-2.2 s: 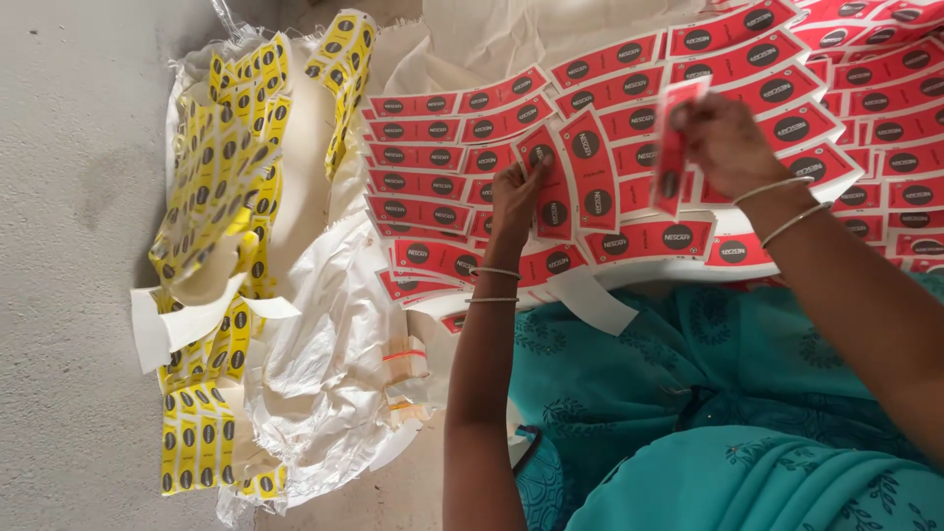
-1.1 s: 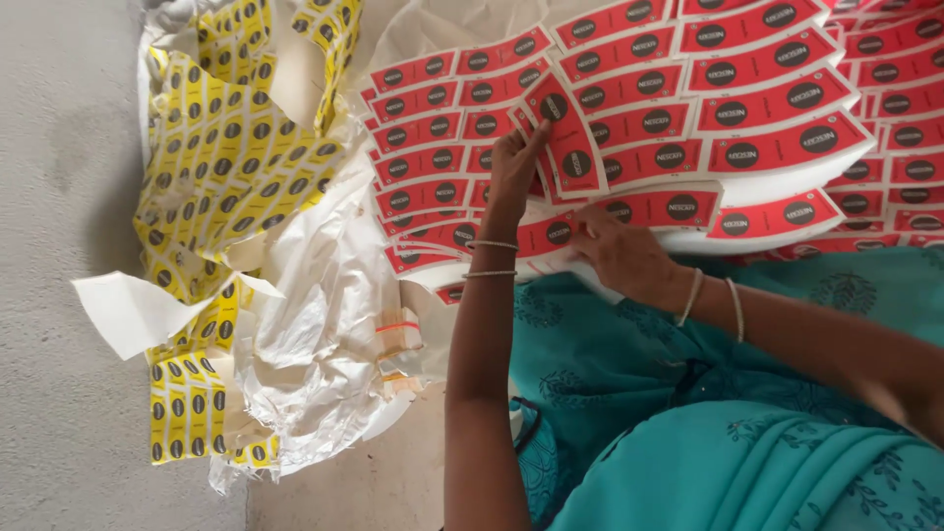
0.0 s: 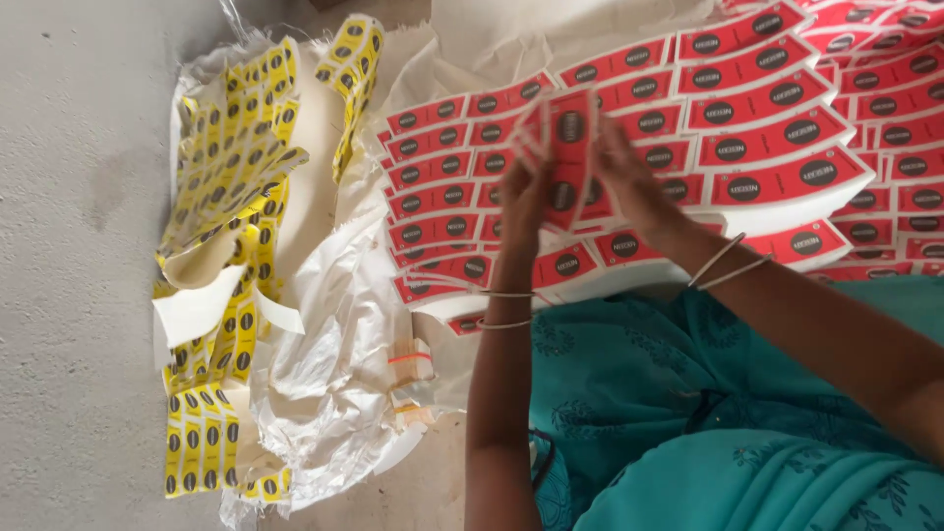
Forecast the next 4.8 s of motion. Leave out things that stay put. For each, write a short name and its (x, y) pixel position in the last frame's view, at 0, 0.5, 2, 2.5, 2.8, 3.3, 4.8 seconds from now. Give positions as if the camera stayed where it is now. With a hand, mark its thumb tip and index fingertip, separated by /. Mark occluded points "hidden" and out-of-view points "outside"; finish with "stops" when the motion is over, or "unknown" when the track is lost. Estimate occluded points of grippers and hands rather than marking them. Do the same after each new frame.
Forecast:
stack of red Nescafe cup labels: (565, 159) (567, 185) (538, 174) (551, 171) (514, 190) (530, 166) (517, 148)
left hand: (549, 154)/(554, 157) (563, 165)/(523, 126) (546, 163)/(525, 180) (558, 169)/(527, 174) (542, 189)/(475, 164) (552, 184)/(494, 144) (424, 245)/(407, 228)
right hand: (594, 143)/(596, 112) (603, 202)/(587, 210) (543, 189)/(533, 175) (569, 183)/(553, 170) (624, 184)/(623, 153) (582, 170)/(584, 137) (471, 217)/(446, 203)

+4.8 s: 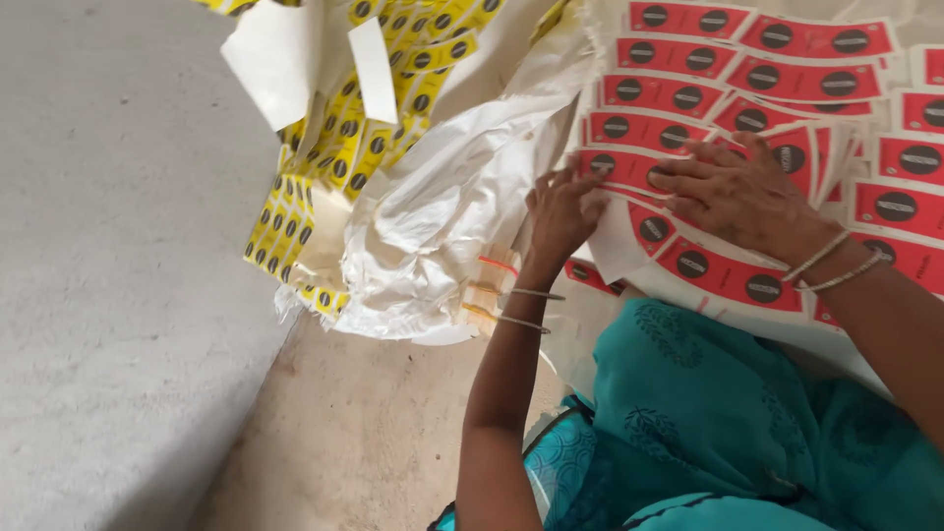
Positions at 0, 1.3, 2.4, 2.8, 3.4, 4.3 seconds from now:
rubber-banded bundle of paper blanks: (491, 288) (491, 288) (253, 168) (119, 21) (393, 109) (397, 76)
yellow printed label sheet: hidden (465, 117) (463, 54) stops
left hand: (595, 200)/(589, 174) (461, 160)/(471, 128) (289, 190)/(233, 182) (88, 21)/outside (347, 75)/(348, 67) (543, 101)/(535, 48)
right hand: (675, 207)/(657, 176) (673, 194)/(665, 160) (674, 208)/(672, 173) (695, 212)/(695, 179) (690, 221)/(689, 176) (678, 217)/(683, 181)

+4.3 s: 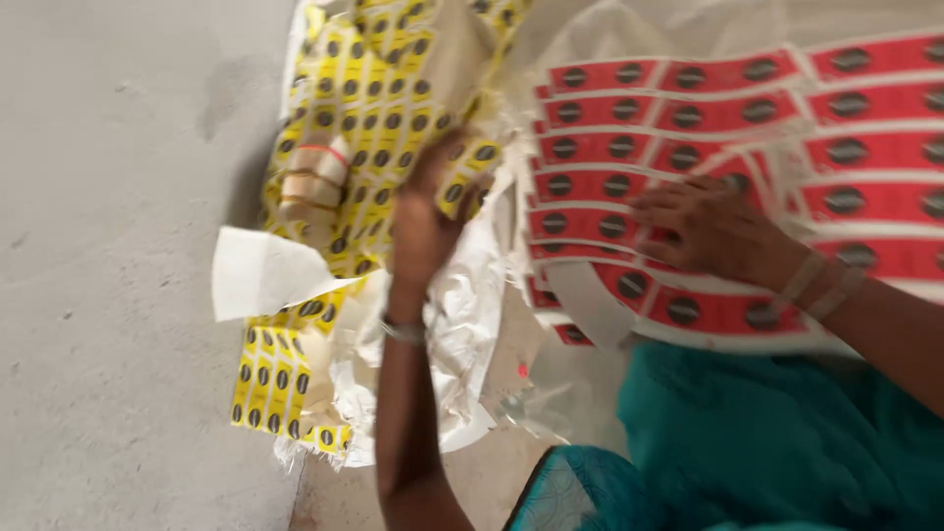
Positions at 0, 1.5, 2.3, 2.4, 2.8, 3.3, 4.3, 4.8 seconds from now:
stack of red Nescafe cup labels: (737, 184) (904, 236) outside outside outside stops
left hand: (477, 185)/(453, 142) (801, 213)/(782, 203) (816, 215)/(766, 156) (863, 211)/(828, 140) outside outside (943, 333)/(923, 309) outside/(937, 319)
right hand: (642, 250)/(634, 215) (837, 210)/(885, 173) outside outside outside outside outside outside

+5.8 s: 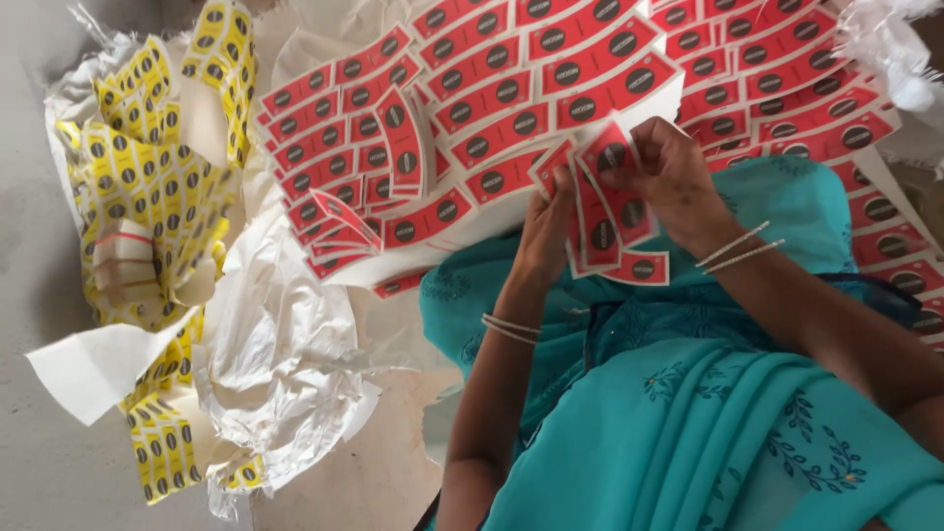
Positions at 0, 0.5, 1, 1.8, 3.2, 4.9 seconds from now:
loose bunch of red Nescafe cup labels: (597, 204) (567, 239) (509, 263) (536, 218) (567, 224) hidden
left hand: (556, 171)/(588, 170) (554, 224)/(565, 207) (516, 245)/(513, 234) (538, 218)/(535, 219) (535, 211)/(568, 209) (412, 145)/(382, 134)
right hand: (606, 179)/(618, 157) (590, 196)/(594, 157) (590, 221)/(595, 210) (646, 206)/(638, 180) (575, 214)/(576, 212) (557, 107)/(580, 44)

